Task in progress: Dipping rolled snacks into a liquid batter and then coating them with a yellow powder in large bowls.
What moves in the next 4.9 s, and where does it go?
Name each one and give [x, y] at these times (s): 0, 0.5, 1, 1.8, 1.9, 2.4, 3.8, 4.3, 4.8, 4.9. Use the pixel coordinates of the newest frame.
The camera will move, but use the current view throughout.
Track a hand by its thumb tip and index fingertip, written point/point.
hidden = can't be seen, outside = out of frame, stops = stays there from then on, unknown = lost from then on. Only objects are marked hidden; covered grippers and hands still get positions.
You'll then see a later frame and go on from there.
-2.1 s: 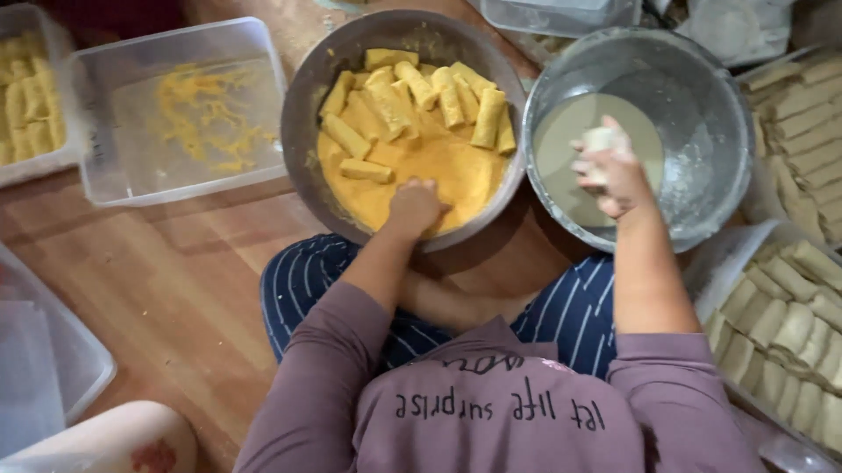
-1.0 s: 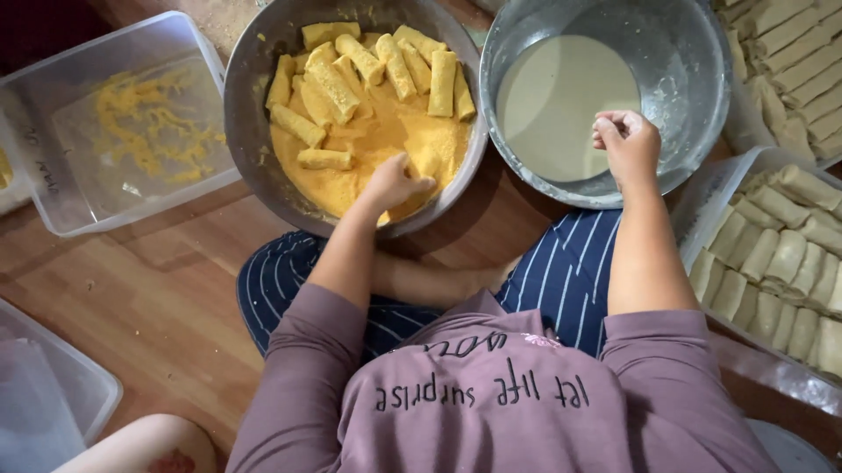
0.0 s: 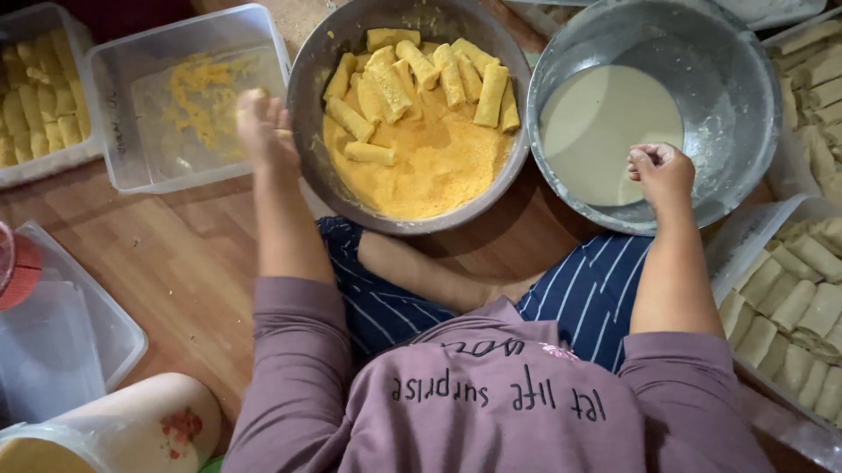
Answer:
rolled snack: [253, 112] [266, 92] stops
yellow coated roll: [350, 118] [359, 122] [415, 132] [430, 141] [427, 153] [430, 161] [219, 140] stops
yellow coated roll: [370, 154] [370, 154] [370, 154] [370, 154] [370, 154] [370, 154] [259, 104] [270, 54] stops
left hand: [260, 96]/[260, 90] [350, 103]/[321, 111] [410, 152]/[400, 144] [439, 142]/[440, 137] [445, 178]/[439, 160] [432, 184]/[429, 158] [254, 107]/[270, 107] [360, 79]/[356, 98] [403, 104]/[379, 84] [398, 106]/[370, 80]
right hand: [637, 156]/[634, 154] [631, 156]/[632, 152] [628, 159]/[629, 155] [622, 162]/[624, 157] [621, 163]/[624, 157] [616, 165]/[618, 158] [619, 172]/[621, 164] stops

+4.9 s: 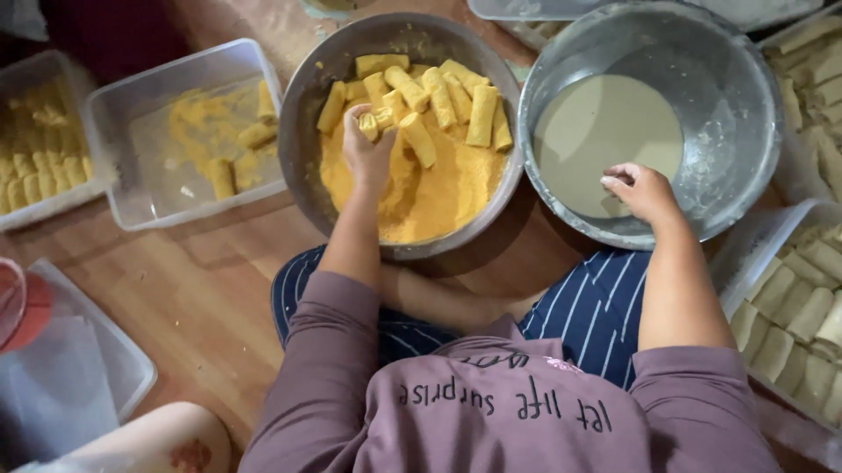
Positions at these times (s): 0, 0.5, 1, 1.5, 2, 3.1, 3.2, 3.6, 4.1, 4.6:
pair of yellow coated rolls: [375, 121] [233, 128] [184, 150] stops
yellow coated rolls: [331, 106] [331, 106] [339, 99] [369, 91] [367, 86] [180, 103] stops
yellow coated rolls: [418, 139] [418, 139] [418, 139] [418, 139] [418, 139] [415, 169] [415, 176] [274, 133] [227, 144] [227, 144]
pair of yellow coated rolls: [382, 66] [382, 66] [382, 66] [382, 66] [382, 66] [382, 66] [382, 66] [382, 66] [382, 66] [369, 52]
left hand: [392, 131]/[365, 108] [207, 128]/[221, 123] [344, 112]/[332, 103] [393, 90]/[372, 96] [384, 88]/[364, 85] [406, 184]/[407, 161] [409, 185]/[408, 172] [274, 126]/[260, 123] [359, 67]/[339, 84] [375, 46]/[350, 48]

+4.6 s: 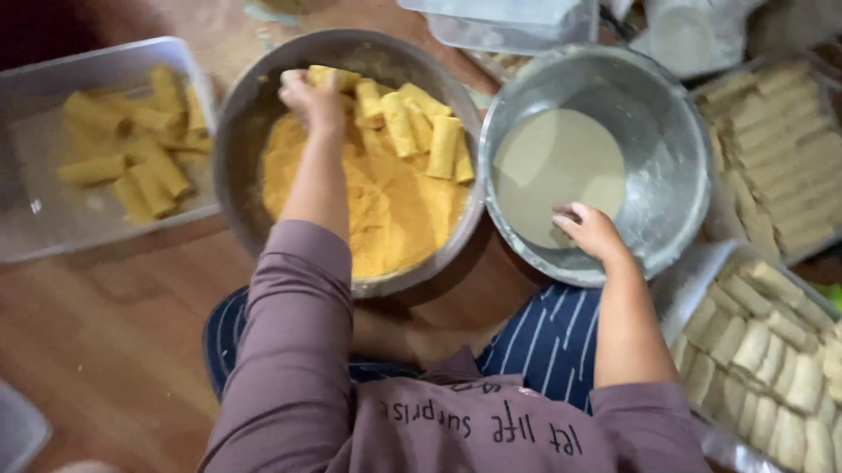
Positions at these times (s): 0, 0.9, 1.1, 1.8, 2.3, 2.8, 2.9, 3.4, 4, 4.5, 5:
pair of yellow coated rolls: [329, 83] [147, 150] [145, 161] [145, 161] [145, 161] hidden hidden hidden hidden hidden hidden
handful of yellow coated rolls: [370, 102] [370, 102] [370, 102] [377, 111] [311, 122] [126, 133] [137, 133] stops
handful of yellow coated rolls: [422, 108] [422, 108] [422, 108] [422, 108] [422, 108] [422, 108] [422, 108] [414, 112] [415, 110] [414, 120] [409, 126]
left hand: [335, 76]/[308, 77] [160, 139]/[105, 152] [321, 106]/[296, 104] [389, 116]/[365, 103] [313, 130]/[292, 118] [155, 102]/[103, 122] [249, 94]/[214, 88] [437, 110]/[408, 100] [425, 97]/[407, 99] [429, 140]/[414, 107] [423, 157]/[413, 115]
right hand: [554, 222]/[562, 217] [550, 227]/[559, 221] [553, 223]/[561, 216] [549, 220]/[551, 211] [551, 221]/[552, 213] [553, 219]/[555, 214] [554, 219]/[554, 211] [545, 219]/[552, 213] stops

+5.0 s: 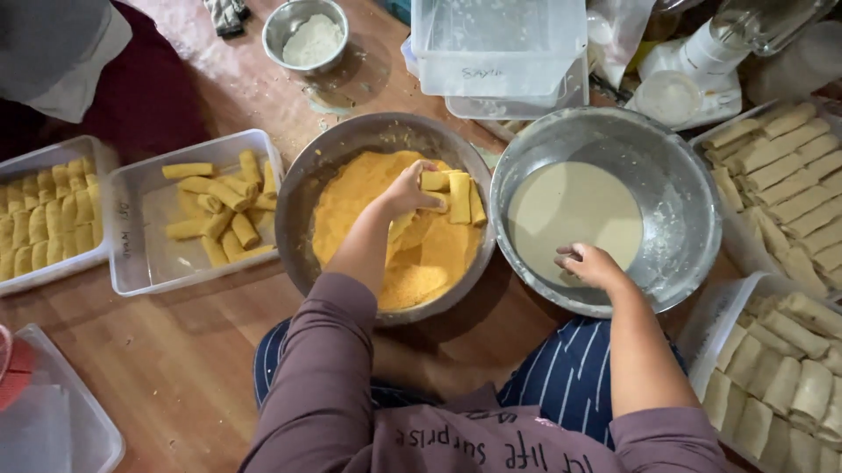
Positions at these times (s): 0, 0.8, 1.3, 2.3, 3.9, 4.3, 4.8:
handful of yellow coated rolls: [433, 183] [397, 186] [191, 174] [197, 183] [197, 183] hidden hidden
left hand: [443, 207]/[435, 173] [394, 215]/[390, 180] [206, 190]/[176, 168] [482, 201]/[457, 183] [296, 184]/[306, 188] [393, 270]/[376, 219] [497, 310]/[492, 268]
right hand: [563, 264]/[561, 255] [555, 265]/[561, 260] [569, 270]/[571, 263] [554, 261]/[566, 257] [554, 256]/[563, 252] [622, 241]/[634, 235] outside

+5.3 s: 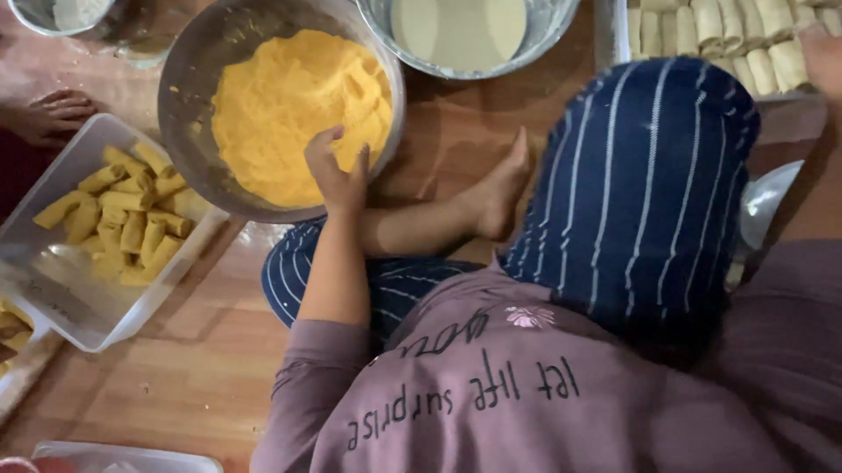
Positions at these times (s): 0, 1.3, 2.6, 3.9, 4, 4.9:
rolled snack: hidden [725, 56] outside [341, 120] stops
left hand: [364, 149]/[338, 131] [295, 91]/[282, 81] [346, 128]/[331, 97] [308, 99]/[289, 116] [302, 97]/[300, 105] [336, 115]/[338, 121]
right hand: [810, 20]/[808, 28] [727, 38]/[744, 43] outside [709, 67]/[719, 72] [708, 67]/[722, 67] outside

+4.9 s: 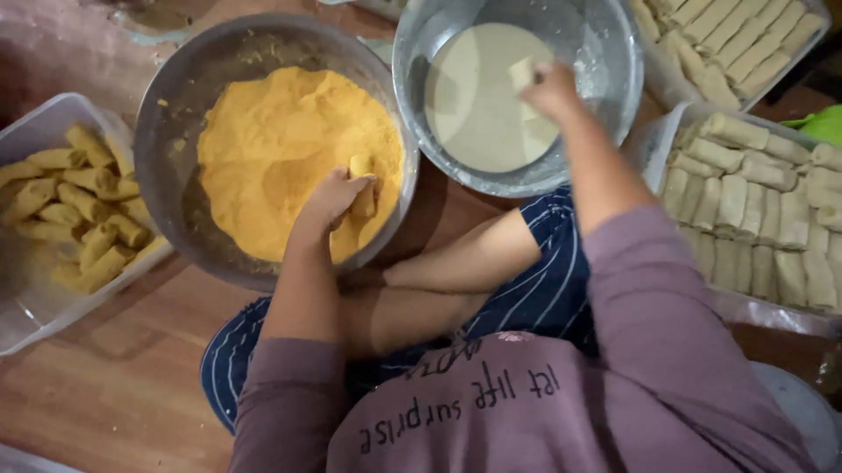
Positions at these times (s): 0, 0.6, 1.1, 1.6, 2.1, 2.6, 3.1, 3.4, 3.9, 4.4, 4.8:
rolled snack: [360, 184] [351, 101] stops
rolled snack: [528, 81] [506, 91] [475, 87] [364, 180] [356, 179] [369, 185] [304, 126] [303, 104] stops
rolled snack: hidden hidden hidden hidden hidden [716, 145] [509, 102] [513, 95] [455, 122] [343, 175] [362, 185]
left hand: [367, 181]/[366, 186] [368, 185]/[343, 154] [353, 189]/[319, 181] [361, 199]/[363, 182] [325, 154]/[331, 157] [362, 208]/[358, 175] [310, 146]/[296, 134] [359, 164]/[348, 143] [356, 196]/[330, 192] [356, 196]/[329, 175] [322, 157]/[331, 162]
right hand: [527, 95]/[535, 85] [487, 80]/[491, 75] [462, 104]/[474, 52] [518, 83]/[507, 79] [683, 197]/[689, 201] [706, 151]/[729, 142] [512, 104]/[516, 97] [504, 85]/[505, 89] [442, 143]/[448, 82] [641, 53]/[645, 57] [697, 194]/[716, 168]

